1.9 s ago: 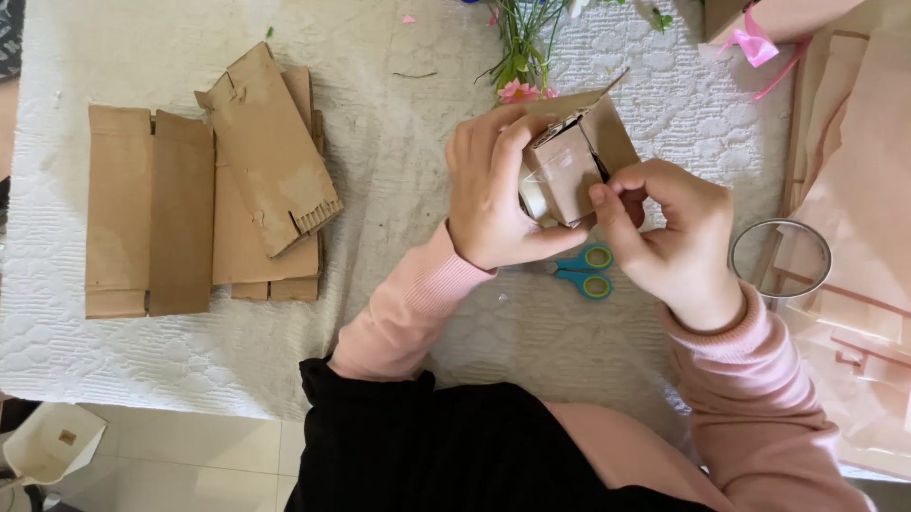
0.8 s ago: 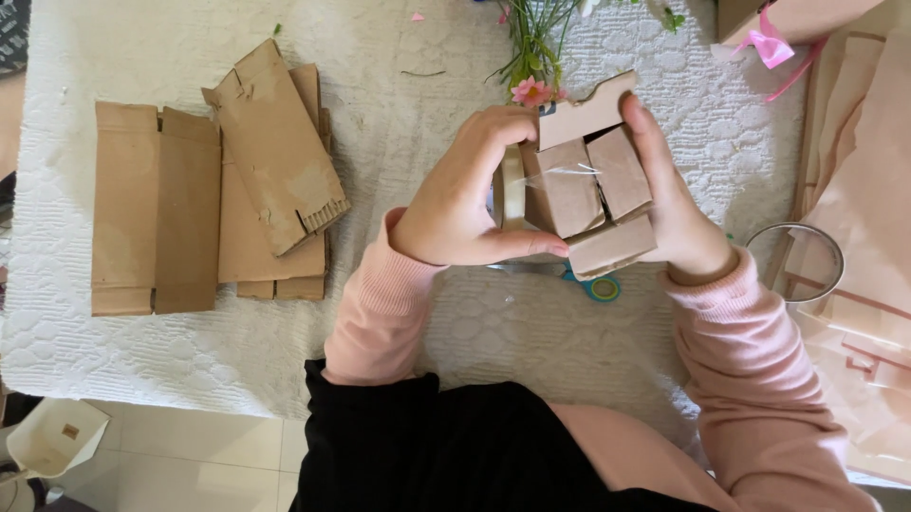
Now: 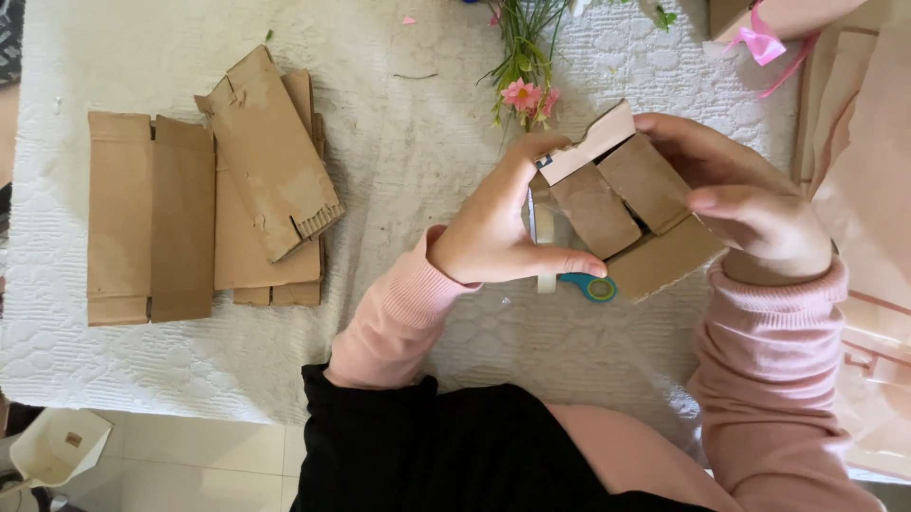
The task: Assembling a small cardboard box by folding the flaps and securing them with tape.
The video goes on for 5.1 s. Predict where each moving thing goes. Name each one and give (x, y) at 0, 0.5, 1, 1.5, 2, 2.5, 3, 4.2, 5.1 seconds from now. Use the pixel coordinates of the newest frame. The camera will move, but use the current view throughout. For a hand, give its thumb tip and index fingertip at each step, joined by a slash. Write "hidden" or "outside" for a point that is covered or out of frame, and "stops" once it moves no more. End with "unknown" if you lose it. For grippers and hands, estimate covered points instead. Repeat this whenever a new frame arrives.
small brown cardboard box: (623, 202) (612, 198) (624, 183) (646, 190) (652, 186) (658, 184) (649, 186) (654, 206) (651, 191)
roll of clear tape: (544, 245) (540, 238) (540, 236) (565, 252) (557, 256) (548, 283) (558, 259) (544, 267) (542, 249)
left hand: (594, 274)/(574, 145) (588, 271)/(569, 140) (592, 241)/(569, 139) (618, 250)/(563, 203) (607, 238)/(574, 213) (596, 230)/(603, 246) (579, 213)/(591, 223) (582, 223)/(582, 252) (578, 195)/(581, 227)
right hand: (691, 200)/(636, 124) (658, 185)/(650, 133) (698, 157)/(729, 105) (627, 247)/(683, 208) (646, 246)/(689, 196) (644, 248)/(691, 202) (682, 289)/(678, 212) (674, 242)/(667, 192) (648, 226)/(634, 179)

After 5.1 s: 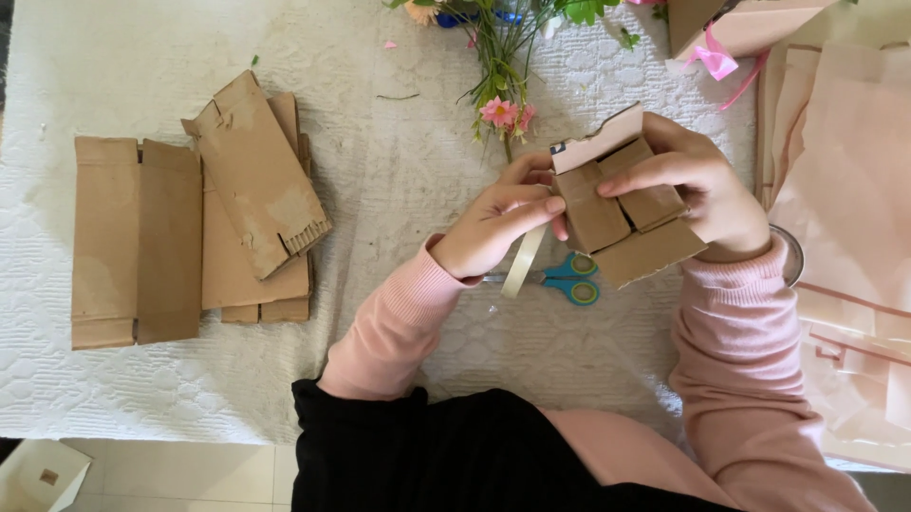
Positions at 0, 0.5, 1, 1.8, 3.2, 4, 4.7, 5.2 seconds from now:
small brown cardboard box: (622, 199) (616, 187) (640, 207) (624, 201) (610, 202) (605, 200) (610, 187) (610, 193)
roll of clear tape: (524, 257) (527, 255) (548, 273) (524, 274) (526, 252) (529, 261) (557, 249) (503, 273)
left hand: (555, 205)/(560, 235) (553, 199)/(565, 229) (576, 228)/(594, 249) (564, 210)/(554, 252) (558, 208)/(557, 243) (556, 208)/(556, 237) (557, 208)/(549, 222) (557, 215)/(537, 259)
right hand: (622, 232)/(606, 188) (683, 240)/(661, 190) (655, 253)/(664, 235) (615, 274)/(641, 213) (596, 273)/(633, 225) (594, 272)/(618, 202) (602, 263)/(630, 188) (613, 272)/(607, 180)

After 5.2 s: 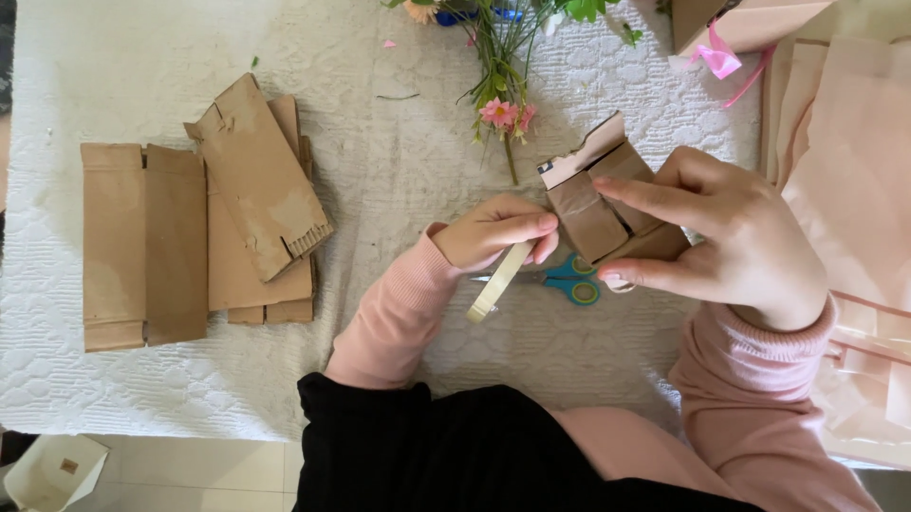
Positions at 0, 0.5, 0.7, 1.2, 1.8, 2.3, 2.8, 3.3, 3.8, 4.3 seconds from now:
small brown cardboard box: (606, 199) (597, 178) (573, 156) (579, 159) (579, 165) (589, 178) (591, 178) (592, 182) (605, 190) (614, 191)
roll of clear tape: (501, 277) (514, 276) (504, 263) (509, 269) (510, 276) (515, 284) (517, 283) (516, 285) (519, 281) (551, 308)
left hand: (554, 220)/(534, 263) (554, 202)/(545, 243) (538, 183)/(526, 227) (544, 190)/(531, 237) (546, 199)/(534, 244) (554, 212)/(541, 254) (557, 211)/(545, 255) (559, 213)/(543, 259) (559, 214)/(545, 257) (587, 241)/(576, 275)
right hand: (609, 278)/(603, 187) (536, 264)/(583, 161) (526, 227)/(566, 139) (540, 233)/(571, 144) (543, 246)/(576, 147) (559, 255)/(591, 153) (558, 254)/(583, 159) (558, 254)/(579, 172) (576, 276)/(612, 178) (612, 249)/(638, 207)

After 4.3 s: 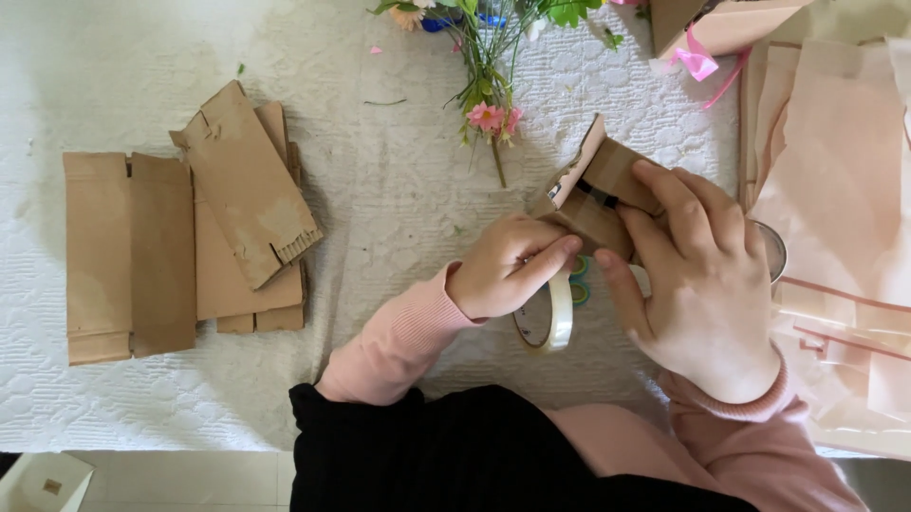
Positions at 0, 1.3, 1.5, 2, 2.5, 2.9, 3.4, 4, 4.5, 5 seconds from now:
small brown cardboard box: (601, 192) (602, 186) (586, 178) (585, 177) (589, 177) (592, 177) (600, 182) (621, 211) (625, 217) (611, 192)
roll of clear tape: (542, 309) (516, 287) (503, 279) (502, 280) (512, 281) (509, 280) (513, 283) (551, 308) (559, 317) (529, 302)
left hand: (576, 242)/(566, 276) (553, 221)/(544, 261) (546, 211)/(536, 252) (547, 207)/(541, 250) (552, 208)/(547, 250) (552, 207)/(548, 250) (556, 213)/(553, 253) (585, 245)/(578, 285) (598, 259)/(585, 293) (570, 231)/(565, 273)
right hand: (601, 249)/(625, 207) (624, 224)/(625, 176) (611, 227)/(595, 149) (615, 218)/(595, 153) (587, 222)/(586, 145) (587, 222)/(608, 120) (637, 199)/(639, 195) (640, 241)/(662, 232) (663, 237)/(668, 231) (628, 222)/(641, 203)

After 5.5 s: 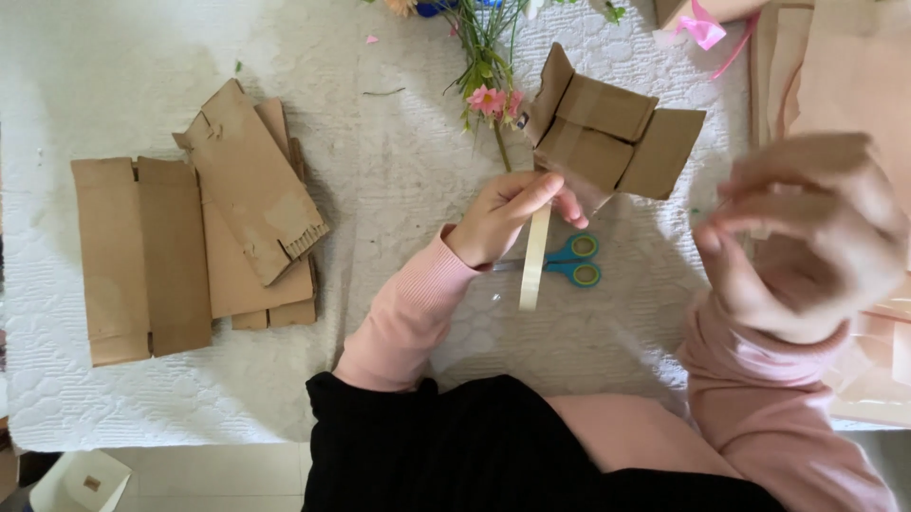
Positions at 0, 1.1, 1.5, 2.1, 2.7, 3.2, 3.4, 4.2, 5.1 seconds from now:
small brown cardboard box: (601, 134) (574, 111) (566, 101) (621, 153) (624, 157) (627, 109) (627, 109) (627, 109) (564, 201)
roll of clear tape: (534, 259) (517, 233) (521, 235) (536, 252) (535, 254) (521, 233) (475, 204) (408, 212) (408, 212)
blue-handled scissors: (552, 262) (603, 261) (689, 258) (670, 241) (670, 242) (719, 228) (825, 131) (641, 181) (629, 157)
left hand: (559, 182)/(574, 216) (543, 178)/(560, 192) (541, 175)/(534, 183) (574, 209)/(557, 215) (576, 213)/(565, 217) (548, 190)/(551, 193) (502, 152)/(502, 158) (419, 109)/(420, 83) (557, 274)/(529, 154)
right hand: (707, 221)/(717, 218) (639, 283)/(637, 276) (729, 296)/(700, 241) (724, 285)/(689, 251) (708, 278)/(685, 266) (735, 267)/(728, 204) (792, 190)/(792, 188) (634, 182)/(650, 172) (597, 272)/(601, 91)

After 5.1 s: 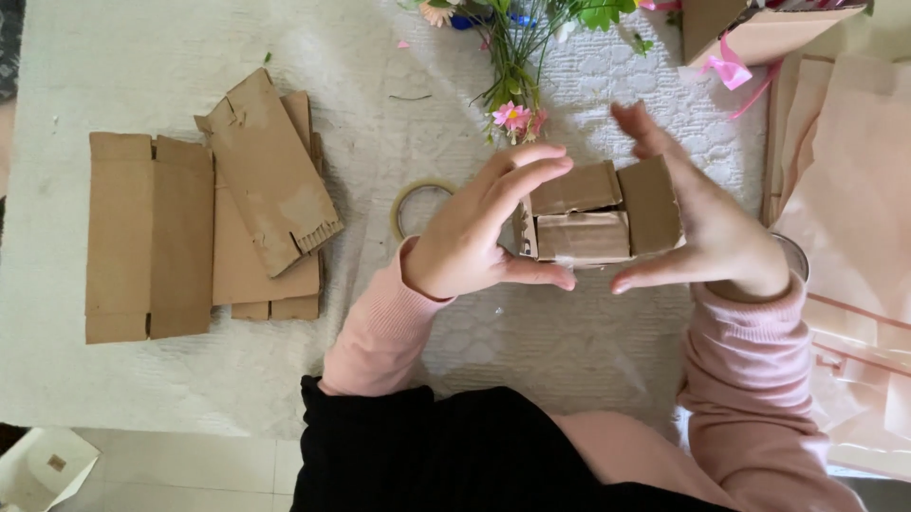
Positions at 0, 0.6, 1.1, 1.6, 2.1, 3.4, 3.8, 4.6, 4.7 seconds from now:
small brown cardboard box: (587, 216) (594, 225) (594, 221) (589, 217) (592, 215) (610, 231) (612, 237) (603, 235) (600, 235)
blue-handled scissors: (653, 179) (649, 155) stops
left hand: (575, 287)/(563, 165) (581, 307)/(576, 185) (580, 275)/(576, 187) (577, 275)/(563, 181) (585, 280)/(555, 198) (607, 277)/(584, 226) (615, 286)/(586, 228) (595, 321)/(560, 246) (593, 301)/(549, 257)
right hand: (613, 290)/(640, 110) (584, 285)/(575, 273) (593, 273)/(592, 268) (582, 267)/(575, 267) (587, 267)/(572, 269) (613, 281)/(632, 230) (636, 250)/(638, 239) (634, 232)/(637, 226) (628, 234)/(639, 225)

